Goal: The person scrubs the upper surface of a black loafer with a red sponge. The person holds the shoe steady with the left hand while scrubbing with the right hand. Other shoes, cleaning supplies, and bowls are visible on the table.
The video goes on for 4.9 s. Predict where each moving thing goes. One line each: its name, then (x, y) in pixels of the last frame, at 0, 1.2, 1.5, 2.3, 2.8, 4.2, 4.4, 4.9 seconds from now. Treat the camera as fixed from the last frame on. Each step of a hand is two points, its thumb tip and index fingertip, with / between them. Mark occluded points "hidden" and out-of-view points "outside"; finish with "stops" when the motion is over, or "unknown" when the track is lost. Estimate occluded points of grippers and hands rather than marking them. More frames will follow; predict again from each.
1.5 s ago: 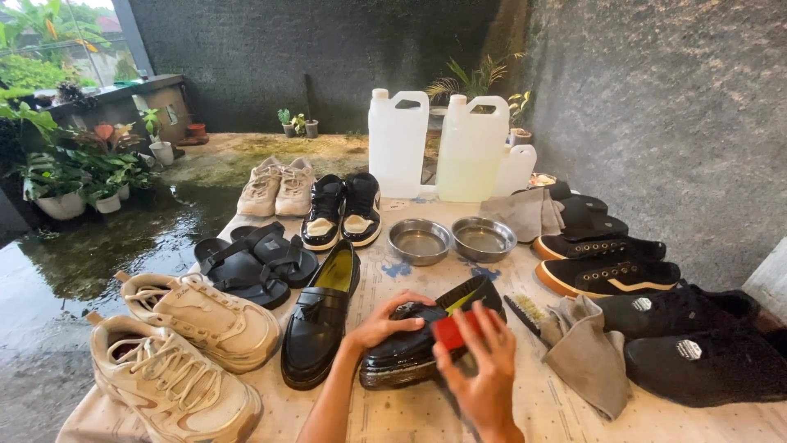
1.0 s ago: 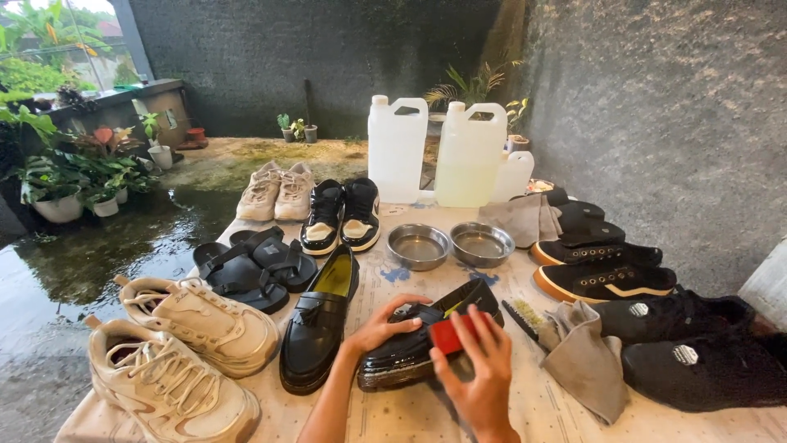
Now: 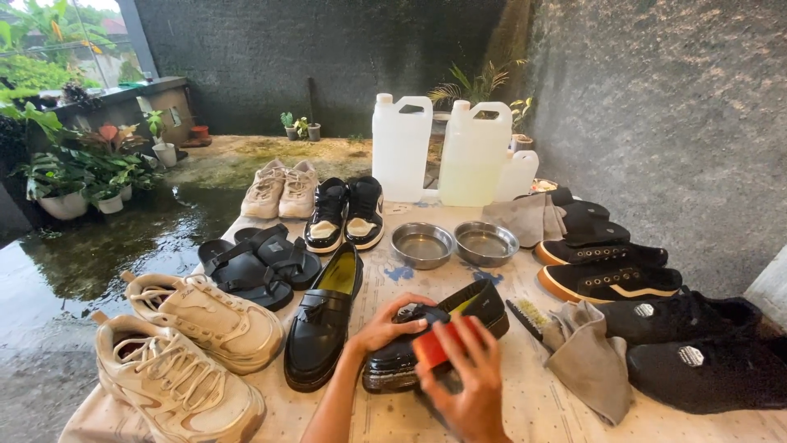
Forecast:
red-backed scrubbing brush: (444, 343) (426, 351) (439, 343) (453, 341) (449, 351) (469, 335) (442, 352) (476, 342)
right hand: (419, 367)/(441, 321) (404, 377)/(423, 327) (411, 366)/(438, 321) (430, 363)/(452, 320) (430, 374)/(444, 331) (446, 351)/(466, 317) (419, 377)/(437, 332) (454, 363)/(479, 323)

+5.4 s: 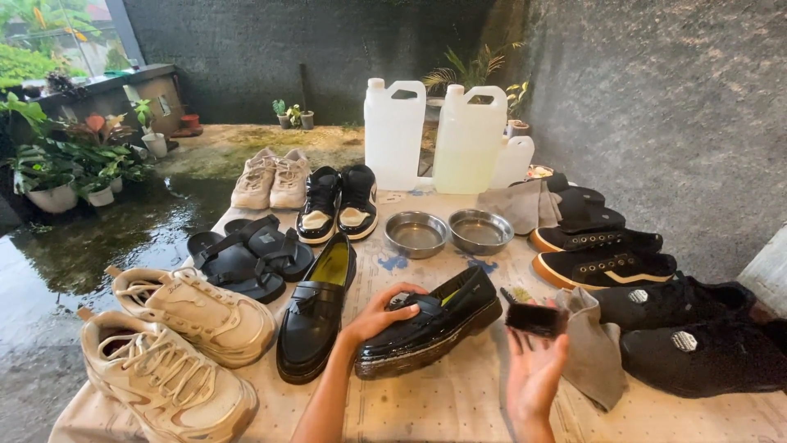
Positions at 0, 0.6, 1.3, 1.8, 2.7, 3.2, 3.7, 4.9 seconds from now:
red-backed scrubbing brush: (536, 320) (472, 311) (442, 320) (433, 331) (473, 311) (466, 317) (484, 306) (468, 313)
right hand: (565, 340)/(551, 305) (446, 328)/(464, 292) (423, 345)/(430, 303) (414, 360)/(421, 315) (448, 336)/(468, 296) (444, 348)/(458, 305) (465, 328)/(479, 293) (447, 340)/(459, 300)

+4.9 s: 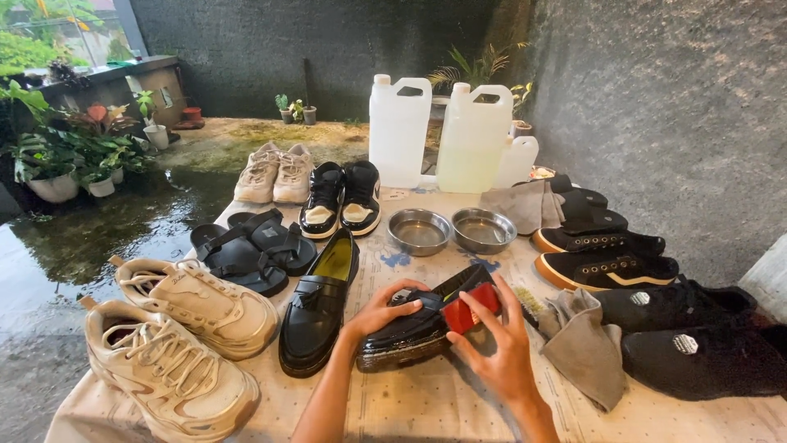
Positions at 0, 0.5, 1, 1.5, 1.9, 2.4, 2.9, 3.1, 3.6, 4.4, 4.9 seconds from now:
red-backed scrubbing brush: (471, 309) (451, 317) (440, 325) (458, 318) (438, 324) (441, 322) (442, 322) (417, 330) (416, 337) (421, 333) (407, 336)
right hand: (450, 335)/(462, 295) (422, 341)/(442, 298) (415, 356)/(432, 307) (430, 340)/(448, 298) (410, 345)/(428, 305) (411, 342)/(434, 302) (412, 345)/(437, 303) (391, 356)/(415, 310) (394, 366)/(408, 321) (401, 360)/(410, 316) (381, 362)/(402, 315)

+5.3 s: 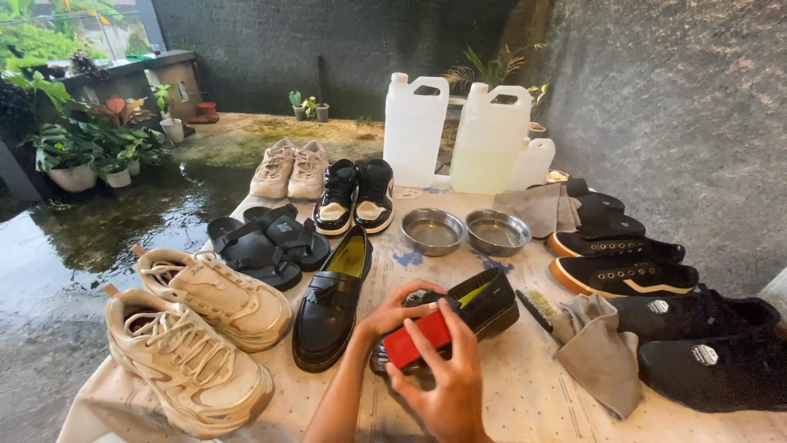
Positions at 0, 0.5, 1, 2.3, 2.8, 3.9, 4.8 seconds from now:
red-backed scrubbing brush: (417, 338) (438, 333) (459, 321) (443, 319) (427, 318) (411, 339) (400, 326)
right hand: (390, 366)/(413, 317) (409, 359)/(434, 312) (428, 340)/(455, 301) (419, 344)/(436, 304) (403, 340)/(420, 290) (383, 364)/(407, 320) (371, 352)/(394, 308)

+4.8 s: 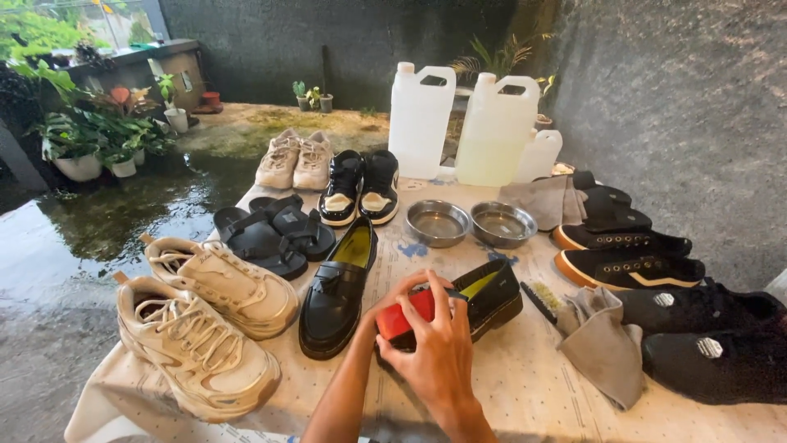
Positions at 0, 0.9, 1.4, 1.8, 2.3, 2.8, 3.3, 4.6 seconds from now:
red-backed scrubbing brush: (407, 315) (447, 315) (462, 326) (467, 314) (479, 319) (481, 321) (493, 320) (482, 315)
right hand: (379, 340)/(402, 297) (421, 338)/(438, 298) (440, 353)/(452, 311) (444, 338)/(457, 299) (458, 341)/(467, 302) (462, 346)/(468, 304) (472, 343)/(488, 300) (462, 336)/(477, 295)

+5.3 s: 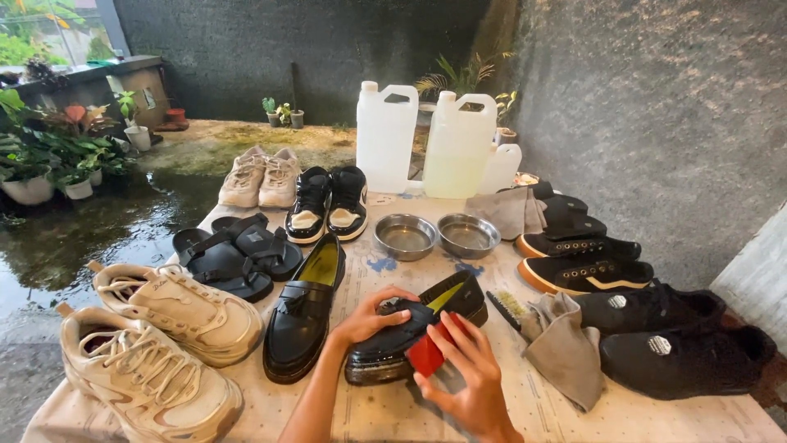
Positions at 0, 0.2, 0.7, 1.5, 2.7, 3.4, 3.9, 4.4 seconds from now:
red-backed scrubbing brush: (434, 348) (429, 325) (443, 328) (451, 330) (459, 330) (440, 310) (440, 313) (444, 307)
right hand: (417, 373)/(433, 326) (412, 351)/(423, 309) (430, 352)/(436, 310) (434, 358)/(441, 317) (440, 360)/(450, 317) (424, 334)/(432, 295) (427, 338)/(432, 299) (427, 331)/(440, 293)

